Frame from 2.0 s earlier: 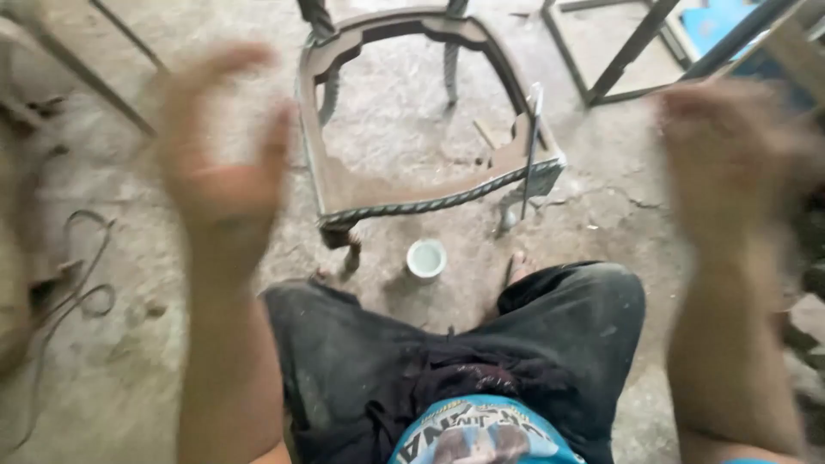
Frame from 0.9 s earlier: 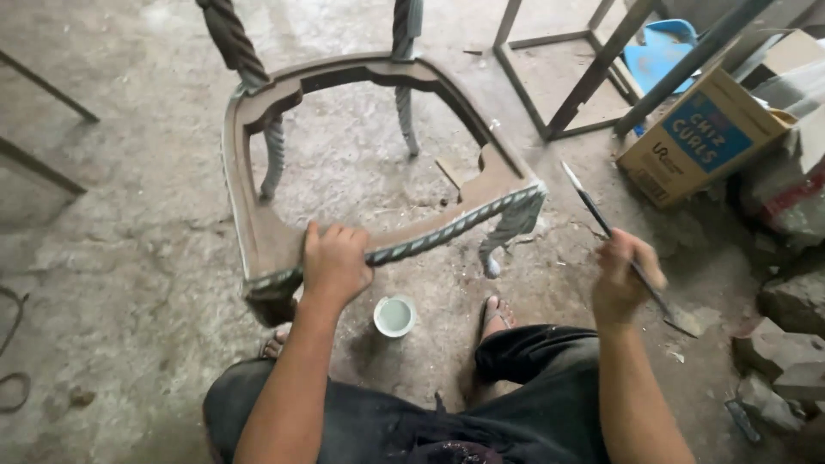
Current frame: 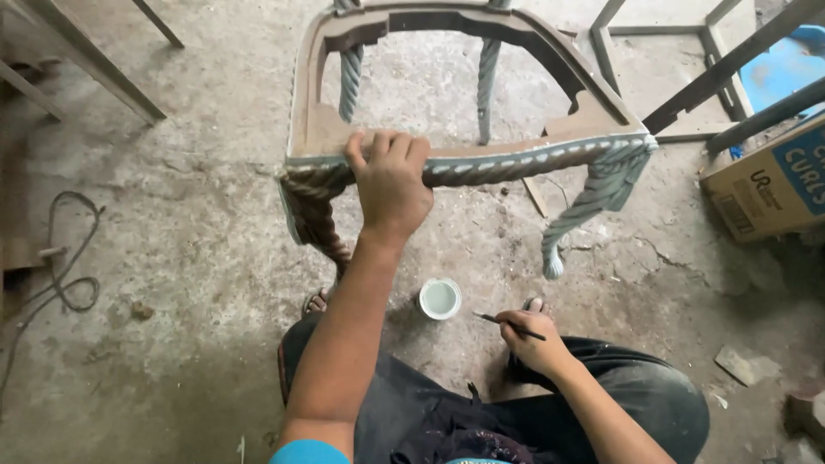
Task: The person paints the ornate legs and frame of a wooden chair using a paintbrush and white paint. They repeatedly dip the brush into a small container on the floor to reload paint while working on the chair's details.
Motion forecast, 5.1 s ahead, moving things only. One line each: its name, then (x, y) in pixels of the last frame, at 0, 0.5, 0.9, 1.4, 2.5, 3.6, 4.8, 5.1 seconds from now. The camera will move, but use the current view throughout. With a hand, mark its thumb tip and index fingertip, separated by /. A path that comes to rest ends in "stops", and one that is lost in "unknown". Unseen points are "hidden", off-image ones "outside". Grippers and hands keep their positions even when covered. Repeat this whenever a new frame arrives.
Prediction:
carved wooden chair frame: (464, 165) (468, 185) (471, 184) (472, 191) (474, 202) (470, 189) (459, 184) (467, 170)
long black paintbrush: (511, 325) (521, 331) (516, 334) (514, 335) (517, 331) (485, 315) (455, 313) (481, 316)
left hand: (416, 169)/(423, 158) (405, 187)/(423, 172) (407, 187)/(423, 173) (408, 193)/(425, 178) (414, 206)/(432, 187) (400, 186)/(419, 158) (407, 176)/(423, 158) (410, 168)/(419, 147)
right hand: (504, 325)/(495, 319) (512, 329)/(504, 326) (509, 330)/(501, 326) (509, 333)/(501, 330) (513, 330)/(504, 325) (477, 313)/(476, 311) (453, 322)/(455, 321) (475, 308)/(469, 313)

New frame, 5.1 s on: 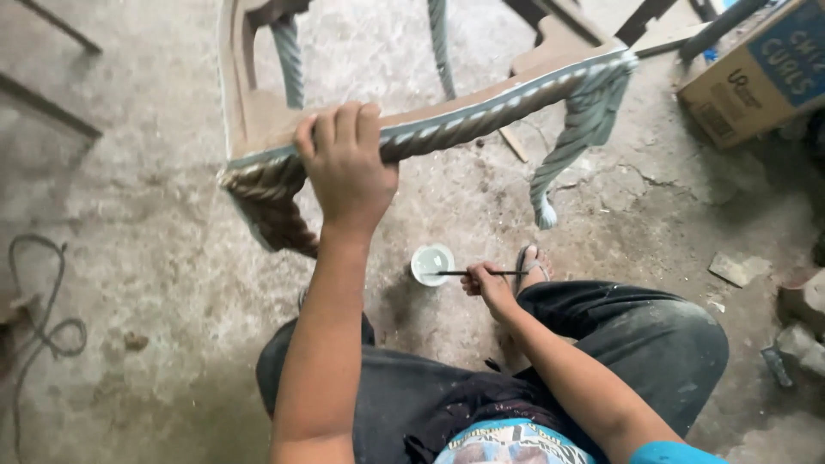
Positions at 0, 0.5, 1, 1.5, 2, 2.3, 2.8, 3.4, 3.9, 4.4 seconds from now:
carved wooden chair frame: (432, 129) (432, 94) (422, 85) (426, 86) (430, 78) (431, 79) (433, 82) (433, 90) (436, 98) (434, 109)
long black paintbrush: (477, 273) (510, 255) (715, 136) (684, 157) (660, 170) (644, 183) (665, 168) (705, 173) (696, 170) (704, 172)
left hand: (372, 137)/(376, 112) (382, 114)/(365, 89) (387, 98)/(356, 79) (396, 98)/(361, 74) (401, 91)/(362, 73) (397, 92)/(362, 73) (410, 92)/(363, 72) (410, 103)/(365, 86) (412, 110)/(368, 91) (405, 116)/(367, 97)
right hand: (470, 266)/(465, 272) (516, 248)/(504, 250) (712, 129)/(701, 111) (662, 137)/(649, 115) (629, 142)/(616, 127) (610, 151)/(593, 140) (631, 134)/(613, 123) (669, 128)/(652, 119) (657, 120)/(638, 114) (658, 122)/(641, 115)

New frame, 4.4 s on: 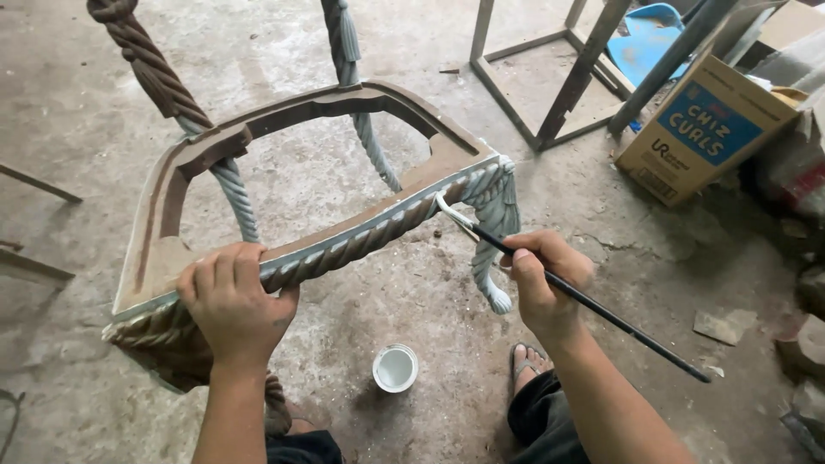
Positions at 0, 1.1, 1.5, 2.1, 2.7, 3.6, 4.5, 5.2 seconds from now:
carved wooden chair frame: (329, 250) (332, 262) stops
long black paintbrush: (571, 291) (602, 227) (596, 228) (595, 223) (586, 220) (587, 205) (614, 212) (622, 199)
left hand: (299, 261)/(259, 252) (303, 271)/(267, 262) (305, 273)/(269, 264) (302, 274)/(270, 265) (302, 275)/(270, 265) (289, 284)/(268, 266) (297, 277)/(266, 268) (306, 275)/(268, 267)
right hand: (520, 248)/(506, 241) (543, 206)/(544, 209) (526, 206)/(530, 209) (524, 200)/(528, 206) (513, 202)/(521, 205) (528, 201)/(535, 196) (531, 191)/(533, 194) (545, 183)/(546, 191)

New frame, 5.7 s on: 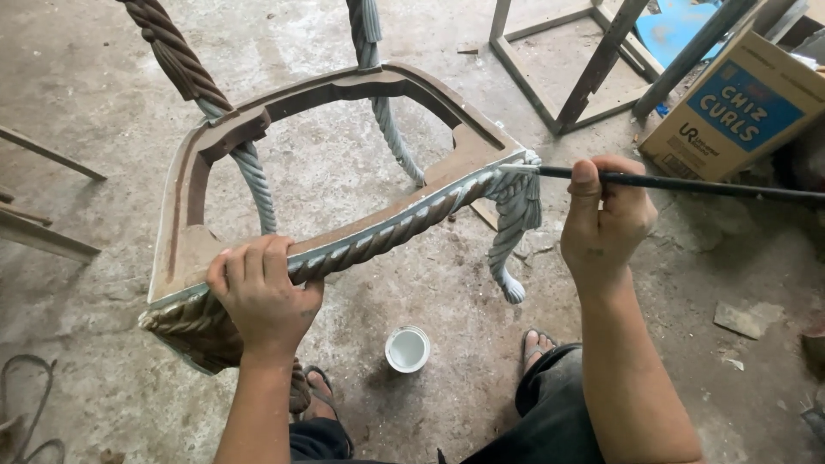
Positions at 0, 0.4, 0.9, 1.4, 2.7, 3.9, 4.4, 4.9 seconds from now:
carved wooden chair frame: (352, 241) (351, 241) (346, 241) (347, 242) (348, 240) (344, 241) (351, 232) (346, 221)
long black paintbrush: (660, 183) (652, 189) (626, 200) (614, 212) (648, 202) (677, 203) (434, 333) (428, 355)
left hand: (322, 253)/(286, 245) (324, 252)/(288, 244) (302, 265)/(288, 243) (297, 267)/(287, 240) (312, 257)/(289, 242) (322, 249)/(287, 241) (288, 264)/(282, 240) (290, 253)/(258, 224)
right hand: (583, 159)/(580, 168) (568, 166)/(571, 172) (584, 188)/(586, 182) (551, 195)/(560, 190) (562, 177)/(566, 178) (608, 168)/(605, 174) (426, 352)/(421, 355) (422, 366)/(421, 357)

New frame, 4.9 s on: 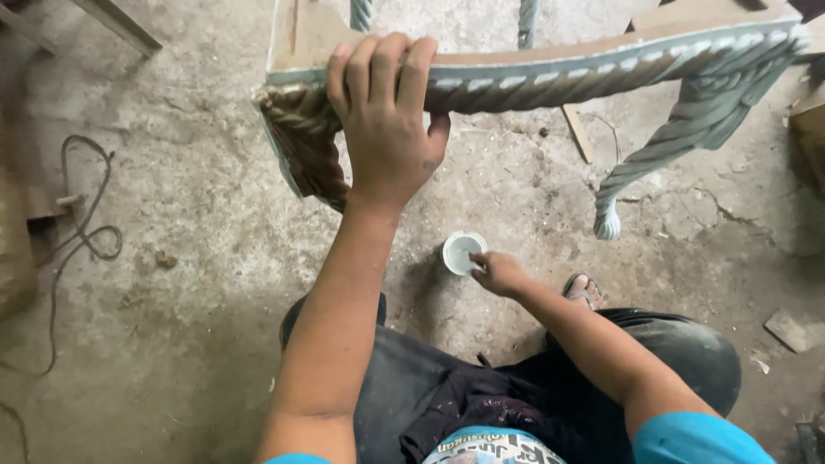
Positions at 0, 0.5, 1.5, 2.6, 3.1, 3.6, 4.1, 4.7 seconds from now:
carved wooden chair frame: (528, 80) (512, 89) (509, 60) (513, 61) (510, 59) (510, 59) (517, 67) (515, 72)
long black paintbrush: (478, 260) (488, 250) (793, 214) (793, 226) (709, 241) (723, 233) (789, 225) (798, 225)
left hand: (435, 101)/(428, 48) (440, 96)/(426, 52) (443, 74)/(423, 29) (443, 74)/(423, 24) (438, 70)/(423, 24) (437, 75)/(425, 25) (440, 80)/(426, 36) (443, 88)/(427, 45)
right hand: (471, 269)/(469, 260) (476, 245)/(474, 255) (742, 193)/(726, 168) (752, 186)/(736, 162) (671, 201)/(663, 189) (685, 191)/(674, 178) (753, 177)/(736, 158) (765, 170)/(743, 155)

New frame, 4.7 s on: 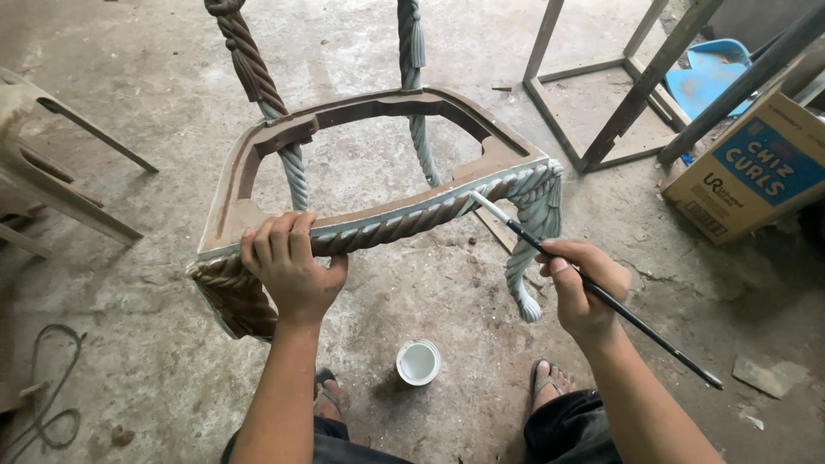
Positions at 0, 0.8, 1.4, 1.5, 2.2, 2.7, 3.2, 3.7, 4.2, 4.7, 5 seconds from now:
long black paintbrush: (594, 289) (617, 280) (599, 310) (613, 296) (551, 331) (571, 312) (583, 301) (590, 307) (538, 327) (543, 331) (588, 303)
left hand: (335, 240)/(311, 217) (345, 239)/(316, 221) (334, 240)/(311, 220) (334, 239)/(311, 218) (335, 233)/(311, 216) (338, 232)/(311, 217) (346, 230)/(310, 216) stops
right hand: (555, 255)/(543, 247) (572, 241)/(556, 236) (550, 270)/(538, 262) (568, 258)/(554, 249) (515, 297)/(505, 291) (537, 281)/(529, 271) (551, 271)/(540, 259) (559, 275)/(549, 263) (515, 291)/(508, 283) (516, 295)/(510, 287) (562, 268)/(553, 259)

